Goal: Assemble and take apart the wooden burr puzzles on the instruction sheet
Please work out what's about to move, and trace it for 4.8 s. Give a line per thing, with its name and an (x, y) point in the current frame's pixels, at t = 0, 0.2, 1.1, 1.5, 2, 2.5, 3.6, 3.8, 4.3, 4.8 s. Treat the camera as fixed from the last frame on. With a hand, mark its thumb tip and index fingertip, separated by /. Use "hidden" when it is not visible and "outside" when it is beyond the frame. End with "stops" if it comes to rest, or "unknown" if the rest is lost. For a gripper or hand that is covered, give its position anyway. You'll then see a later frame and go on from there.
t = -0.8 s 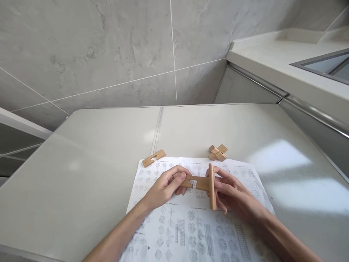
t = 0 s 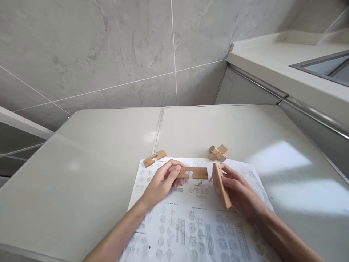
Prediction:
flat wooden slat with side notch: (192, 172) (190, 168) (189, 171) (189, 171) (190, 174) (190, 172) hidden hidden (167, 153) (168, 152)
flat wooden slat with oval slot: (222, 186) (211, 187) (205, 184) (205, 184) (206, 182) (205, 183) (182, 165) (180, 163) (174, 159) (175, 158)
chunky notched wooden burr block: (218, 153) (218, 153) (218, 153) (218, 153) (218, 153) (218, 153) (218, 153) (218, 153) (218, 153) (211, 154)
chunky notched wooden burr block: (218, 153) (218, 153) (218, 153) (218, 153) (218, 153) (218, 153) (218, 153) (218, 153) (218, 153) (211, 154)
chunky notched wooden burr block: (218, 153) (218, 153) (218, 153) (218, 153) (218, 153) (218, 153) (218, 153) (218, 153) (218, 153) (211, 154)
left hand: (182, 166)/(185, 171) (183, 167)/(184, 168) (185, 173)/(187, 172) (185, 174)/(187, 171) (187, 178)/(188, 176) (188, 178)/(188, 172) (179, 171)/(187, 160) (177, 169)/(183, 158) (171, 165)/(178, 155) (175, 168)/(180, 157)
right hand: (216, 176)/(213, 176) (209, 179)/(206, 170) (207, 183)/(204, 172) (206, 182)/(203, 170) (207, 180)/(207, 168) (208, 179)/(208, 169) (206, 185)/(198, 178) (210, 178)/(206, 167) (218, 166)/(220, 155) (216, 167)/(212, 160)

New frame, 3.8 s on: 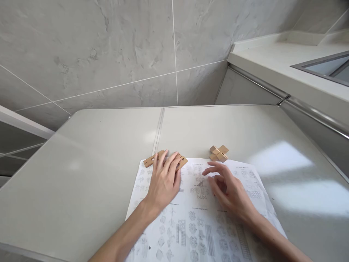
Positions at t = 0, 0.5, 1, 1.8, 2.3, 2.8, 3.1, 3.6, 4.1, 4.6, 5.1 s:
flat wooden slat with oval slot: (181, 163) (175, 159) (175, 158) (172, 161) stops
chunky notched wooden burr block: (219, 154) (219, 154) (212, 155) (197, 191) (197, 198) (195, 192) (195, 190) (190, 184) (195, 192) (186, 183) (188, 182)
chunky notched wooden burr block: (219, 154) (219, 154) (212, 155) (201, 187) (203, 198) (200, 187) (200, 185) (193, 177) (196, 186) (205, 168) (204, 172)
chunky notched wooden burr block: (219, 154) (219, 154) (212, 155) (191, 187) (192, 192) (189, 184) (189, 183) (196, 180) (193, 186) (198, 177) (198, 177)
left hand: (178, 169)/(184, 158) (171, 165)/(178, 155) (175, 168)/(181, 157) (206, 217)/(203, 177) (208, 229)/(204, 185) (211, 217)/(197, 183) (209, 209)/(197, 178) (203, 200)/(193, 171) (209, 217)/(202, 177) (200, 198)/(188, 172) (198, 194)/(189, 172)
right hand: (210, 178)/(207, 167) (219, 166)/(220, 155) (216, 167)/(212, 160) (207, 192)/(203, 186) (198, 201)/(204, 191) (200, 190)/(203, 184) (202, 188)/(201, 179) (203, 182)/(202, 177) (201, 190)/(199, 183) (210, 175)/(210, 175) (208, 177)/(210, 177)

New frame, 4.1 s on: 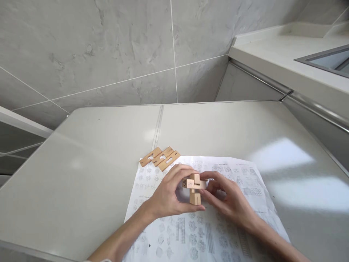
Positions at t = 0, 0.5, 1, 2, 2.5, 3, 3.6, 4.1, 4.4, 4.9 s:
chunky notched wooden burr block: (195, 191) (185, 182) (187, 181) (178, 189) (173, 194) (155, 203) (172, 214) (144, 184) (143, 172) (138, 180)
chunky notched wooden burr block: (195, 184) (204, 167) (203, 170) (192, 186) (187, 188) (187, 194) (182, 210) (149, 177) (148, 168) (146, 170)
chunky notched wooden burr block: (192, 185) (197, 175) (197, 175) (190, 196) (190, 214) (190, 214) (185, 222) (148, 183) (146, 171) (142, 175)
left hand: (209, 216)/(201, 176) (199, 196)/(187, 171) (197, 192)/(188, 171) (198, 202)/(200, 176) (185, 207)/(179, 176) (173, 209)/(162, 194) (188, 223)/(185, 197) (155, 184)/(147, 167) (147, 169)/(139, 152) (131, 141)/(131, 139)
right hand: (200, 189)/(198, 182) (210, 173)/(209, 173) (207, 175)/(209, 175) (198, 192)/(195, 190) (195, 199)/(195, 197) (192, 210)/(194, 205) (196, 223)/(183, 222) (194, 217)/(185, 213) (195, 212)/(186, 211) (205, 188)/(199, 192)

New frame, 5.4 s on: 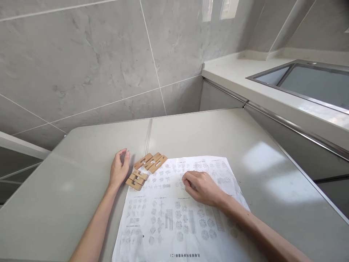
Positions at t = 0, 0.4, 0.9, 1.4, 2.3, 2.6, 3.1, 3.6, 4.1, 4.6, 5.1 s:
flat wooden slat with oval slot: (158, 164) (158, 164) (158, 164) (158, 164) (158, 164) (158, 164) (158, 164) (158, 164) (158, 164) (152, 172) hidden
left hand: (128, 153)/(127, 150) (129, 154)/(127, 150) (129, 154)/(127, 151) (122, 154)/(114, 164) (121, 136)/(122, 135) (117, 137)/(119, 136) (111, 140)/(114, 138) (116, 143)/(110, 152) (120, 143)/(115, 149) (125, 145)/(120, 149) (126, 143)/(120, 149)
right hand: (190, 182)/(188, 187) (189, 182)/(189, 187) (189, 181)/(190, 185) (195, 177)/(197, 181) (196, 172)/(199, 173) (196, 168)/(198, 170) (177, 161)/(175, 158) (168, 168)/(169, 150) (169, 168)/(167, 151) (147, 179)/(138, 164) (143, 179)/(138, 165)

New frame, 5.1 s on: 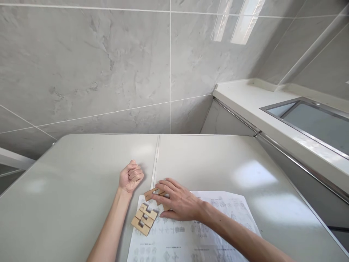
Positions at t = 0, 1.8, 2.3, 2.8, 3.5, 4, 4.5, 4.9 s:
flat wooden slat with T-shaped notch: (154, 193) (188, 231) stops
flat wooden slat with side notch: hidden (195, 235) (199, 240) (212, 239) (210, 237) (210, 235) (210, 235) (210, 239)
flat wooden slat with oval slot: hidden outside hidden hidden (226, 231) (227, 230) (227, 232) (223, 233)
left hand: (137, 166)/(127, 171) (196, 254)/(194, 250) (200, 260)/(198, 258) (216, 254)/outside (224, 259)/outside (224, 261)/outside (223, 259)/outside outside
right hand: (158, 218)/(151, 197) outside unknown

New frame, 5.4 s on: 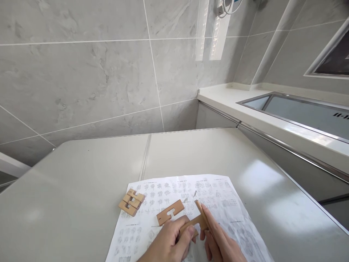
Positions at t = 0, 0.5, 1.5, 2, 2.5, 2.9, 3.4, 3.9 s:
flat wooden slat with T-shaped notch: (171, 213) (171, 213) (170, 214) (170, 214) (176, 211) (189, 190) (189, 179) (182, 186)
flat wooden slat with side notch: (195, 224) (198, 222) (180, 198) (164, 181) (164, 181) (164, 181) (173, 190) (173, 192)
flat wooden slat with oval slot: (202, 215) (196, 209) (182, 195) (165, 179) (164, 179) (165, 178) (173, 185) (171, 186)
left hand: (198, 224)/(198, 244) (201, 224)/(192, 244) (178, 202)/(182, 218) (165, 184)/(167, 197) (165, 184)/(169, 193) (164, 183)/(172, 188) (172, 193)/(181, 196) (174, 193)/(182, 199)

